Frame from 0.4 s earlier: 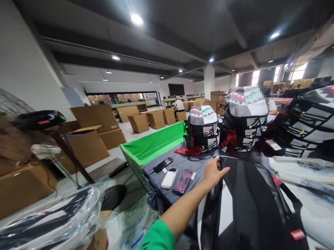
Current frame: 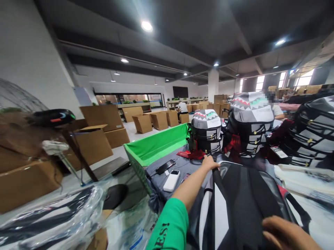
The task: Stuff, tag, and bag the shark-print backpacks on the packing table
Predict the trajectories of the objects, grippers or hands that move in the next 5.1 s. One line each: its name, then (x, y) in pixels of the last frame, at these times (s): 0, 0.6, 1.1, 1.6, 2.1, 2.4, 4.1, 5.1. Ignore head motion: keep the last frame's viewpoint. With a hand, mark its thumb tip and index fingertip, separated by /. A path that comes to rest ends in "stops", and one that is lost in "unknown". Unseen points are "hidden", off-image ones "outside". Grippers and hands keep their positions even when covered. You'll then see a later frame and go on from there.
black and white backpack: (245, 208) (237, 195) (240, 203) (248, 209) (252, 211) (250, 206) (243, 203) (247, 220)
left hand: (220, 167)/(215, 162) (204, 161)/(204, 165) (218, 151)/(214, 153) (229, 151)/(222, 157) (237, 160)/(230, 165) (248, 173)/(250, 164) (241, 200)/(238, 199) (240, 180)/(236, 176)

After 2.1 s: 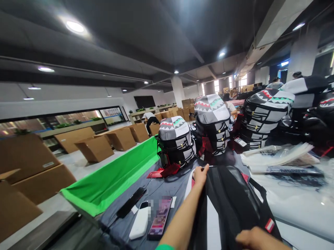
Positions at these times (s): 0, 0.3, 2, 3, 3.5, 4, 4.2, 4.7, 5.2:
black and white backpack: (232, 212) (230, 205) (223, 205) (231, 218) (231, 213) (229, 204) (231, 211) (231, 207) (232, 211)
left hand: (209, 163)/(204, 170) (222, 173)/(221, 163) (220, 207)/(218, 206) (218, 181)/(214, 177) (240, 203)/(226, 179) (236, 198)/(224, 177) (236, 196)/(222, 176) (229, 182)/(222, 177) (229, 182)/(224, 175)
right hand: (235, 235)/(244, 244) (259, 176)/(261, 186) (218, 173)/(223, 164) (226, 185)/(224, 178) (235, 178)/(228, 174) unknown

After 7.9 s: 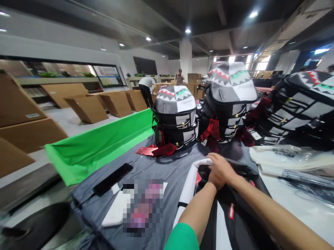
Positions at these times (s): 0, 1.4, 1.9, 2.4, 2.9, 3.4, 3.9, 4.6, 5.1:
black and white backpack: (231, 212) outside outside outside outside outside outside outside outside
large clear plastic bag: hidden hidden hidden hidden hidden hidden hidden (321, 199) outside
left hand: (231, 171)/(229, 168) outside (240, 249)/(244, 230) outside/(244, 240) (141, 232)/(145, 215) (224, 203)/(221, 185) (241, 224)/(234, 198) (245, 225)/(236, 198) (253, 238)/(246, 214)
right hand: (215, 165)/(216, 165) (222, 216)/(215, 202) outside outside (224, 220)/(218, 200) (225, 215)/(219, 202) (274, 193)/(272, 193) outside (250, 186)/(247, 185)

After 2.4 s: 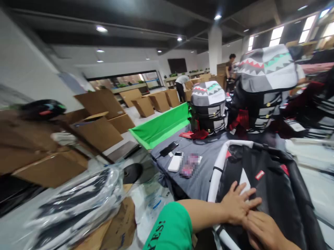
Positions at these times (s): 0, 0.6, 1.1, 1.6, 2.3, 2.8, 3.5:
black and white backpack: (261, 198) (250, 193) (252, 191) (263, 193) (265, 190) (266, 219) (266, 219)
large clear plastic bag: hidden hidden hidden hidden outside outside (315, 214)
left hand: (252, 214)/(259, 197) (187, 174)/(188, 168) (244, 171)/(243, 160) (258, 188)/(255, 172) (260, 189)/(256, 172) (262, 188)/(262, 180) (241, 201)/(233, 195)
right hand: (246, 231)/(230, 224) (244, 184)/(239, 172) (245, 181)/(241, 174) (299, 175)/(297, 175) outside (266, 158)/(264, 157) (259, 188)/(259, 196)

